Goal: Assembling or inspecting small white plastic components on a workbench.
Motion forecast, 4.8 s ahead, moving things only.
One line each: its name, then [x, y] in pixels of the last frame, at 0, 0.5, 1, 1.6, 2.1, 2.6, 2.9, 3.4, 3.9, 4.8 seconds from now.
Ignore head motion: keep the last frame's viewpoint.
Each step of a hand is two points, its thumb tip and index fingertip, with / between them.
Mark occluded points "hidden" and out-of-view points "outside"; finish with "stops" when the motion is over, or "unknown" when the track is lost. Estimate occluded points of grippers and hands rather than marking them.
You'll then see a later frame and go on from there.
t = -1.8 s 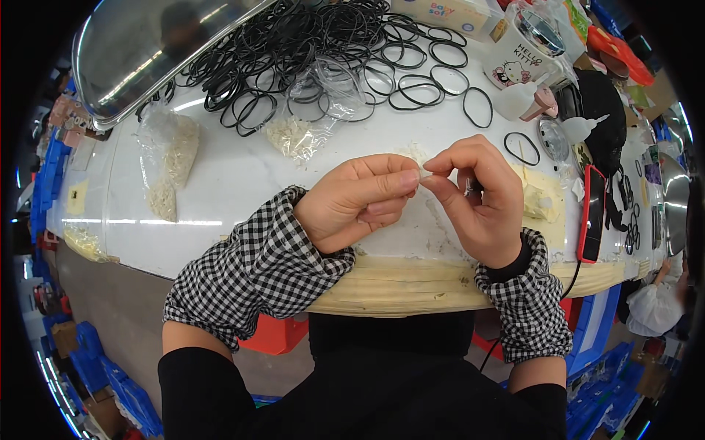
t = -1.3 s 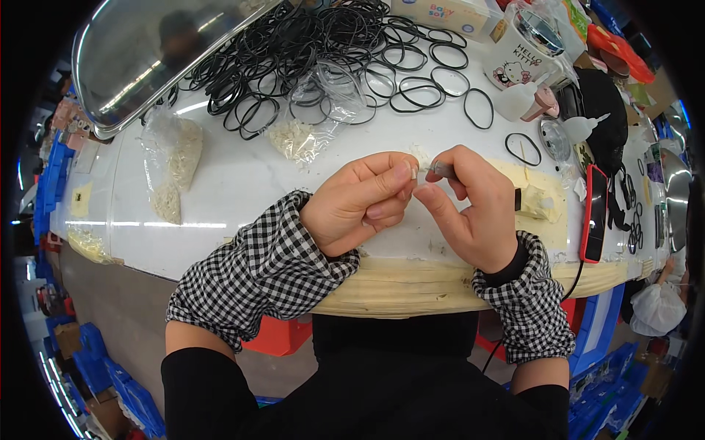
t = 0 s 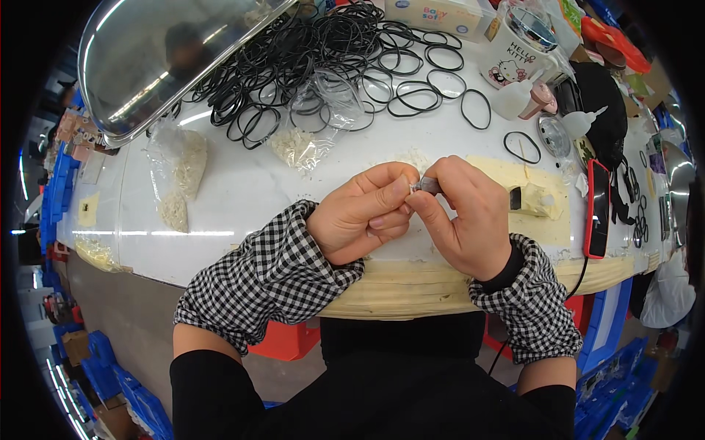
metal tweezers with gray grip: [428, 186] [429, 187] [428, 188] [449, 172] [355, 62] [340, 56] [321, 64] [320, 72] [325, 77] [381, 40]
handful of small white plastic parts: hidden hidden hidden [371, 197] [297, 130] [296, 102] hidden hidden hidden hidden
open clear bag of white parts: [313, 126] [313, 126] [313, 126] [313, 126] [316, 80] [300, 76] [302, 90] [301, 110] [301, 126] [319, 108]
left hand: [398, 176]/[419, 181] [398, 180]/[409, 188] [398, 179]/[413, 188] [373, 158]/[386, 172] [283, 99]/[308, 87] [267, 83]/[302, 77] [243, 52]/[296, 67] [256, 54]/[300, 95] [283, 67]/[308, 100] [344, 153]/[352, 149]
right hand: [406, 198]/[432, 188] [407, 199]/[430, 189] [408, 199]/[432, 189] [413, 173]/[431, 173] [338, 85]/[349, 83] [324, 74]/[331, 74] [309, 89]/[316, 87] [313, 101]/[319, 103] [309, 104]/[318, 111] [361, 49]/[364, 62]

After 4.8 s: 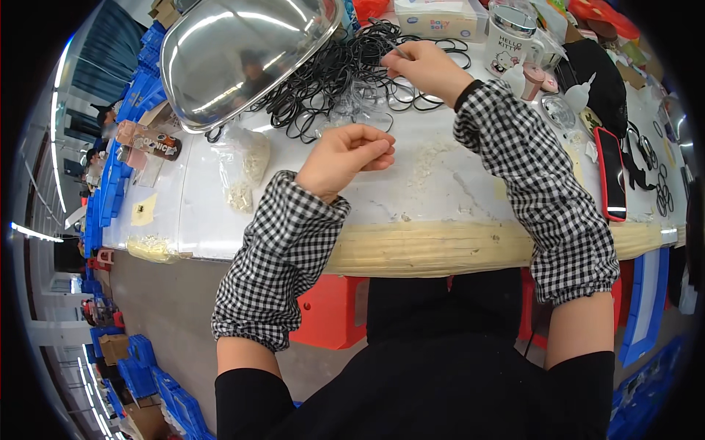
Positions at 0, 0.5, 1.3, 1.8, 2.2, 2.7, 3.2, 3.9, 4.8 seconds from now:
metal tweezers with gray grip: [399, 53] [485, 108] [467, 154] [474, 150] [479, 149] [470, 141] [447, 142] [449, 148] [450, 148]
tiny white plastic part: hidden hidden hidden [447, 132] [441, 136] [437, 141] stops
left hand: [382, 138]/[388, 137] [394, 128]/[393, 126] [389, 126]/[395, 120] [436, 124]/[451, 140] [427, 133]/[439, 142] stops
right hand: [384, 61]/[389, 71] [464, 113]/[474, 121] [478, 156]/[475, 147] [463, 144]/[452, 128] [452, 144]/[452, 133] [445, 152]/[449, 140] [430, 151]/[456, 147] [429, 155]/[455, 153] [430, 155]/[459, 155]

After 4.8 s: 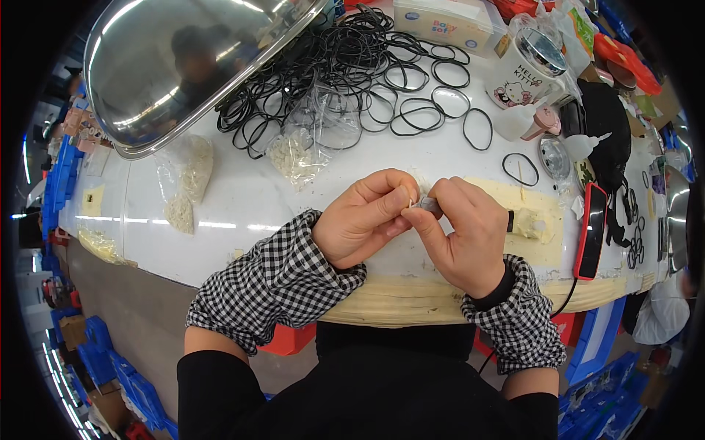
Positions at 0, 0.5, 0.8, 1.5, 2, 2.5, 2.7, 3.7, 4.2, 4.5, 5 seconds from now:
metal tweezers with gray grip: [427, 205] [412, 214] [401, 212] [450, 189] [451, 197] [455, 195] [450, 194] [441, 187] [428, 194] stops
left hand: [400, 188]/[412, 196] [352, 139]/[365, 138] [362, 145]/[375, 144] [397, 178]/[409, 178] [400, 181]/[413, 188] [401, 184]/[414, 192] [399, 184]/[412, 197] [394, 177]/[416, 188] [394, 187]/[411, 188] [396, 188]/[411, 190] [399, 191]/[410, 193]
right hand: [402, 213]/[436, 213] [408, 221]/[415, 210] [406, 219]/[410, 208] [423, 188]/[433, 181] [416, 200]/[424, 195] [421, 198]/[427, 190] [424, 198]/[429, 188] [417, 201]/[434, 191] [408, 203]/[434, 202] stops

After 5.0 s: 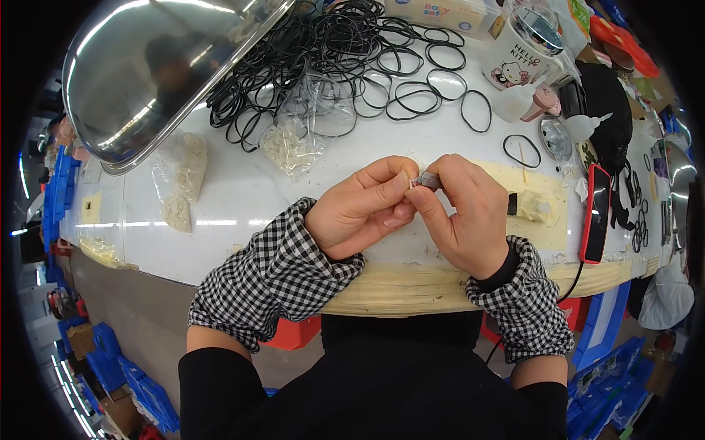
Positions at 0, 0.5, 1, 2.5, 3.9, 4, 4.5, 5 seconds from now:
metal tweezers with gray grip: [428, 180] [471, 167] [437, 173] [427, 177] [429, 186] [429, 185] [457, 159] [434, 171]
tiny white plastic part: [411, 183] [388, 151] hidden hidden hidden hidden hidden hidden
tiny white plastic part: hidden hidden hidden [410, 178] [410, 185] [410, 186] [397, 160] hidden
left hand: [398, 175]/[409, 177] [376, 145]/[389, 149] [373, 144]/[385, 139] [395, 165]/[411, 180] [397, 172]/[404, 188] [397, 172]/[404, 188] [384, 154]/[394, 163] [364, 144]/[376, 138]
right hand: [407, 191]/[435, 187] [440, 172]/[453, 172] [447, 176]/[451, 170] [404, 187]/[436, 185] [405, 196]/[435, 190] [405, 195]/[436, 190] [430, 173]/[450, 171] [434, 178]/[441, 171]

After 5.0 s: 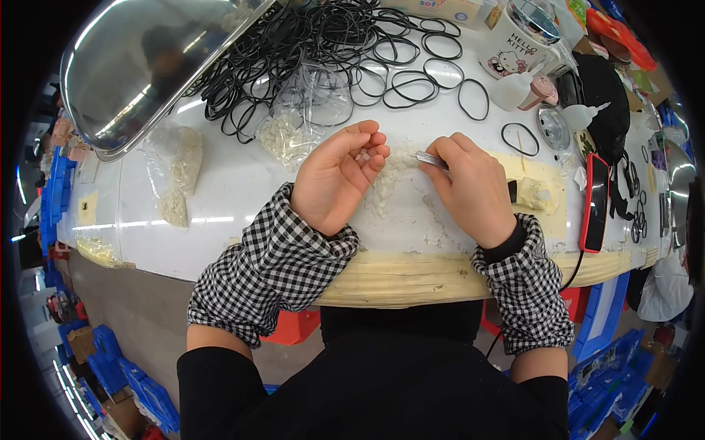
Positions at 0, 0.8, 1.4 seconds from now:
tiny white plastic part: hidden [410, 154] [396, 147]
left hand: [361, 132]/[373, 126] [393, 151]/[403, 155] [389, 142]/[401, 157]
right hand: [432, 166]/[440, 159] [422, 162]/[426, 153] [410, 162]/[428, 155]

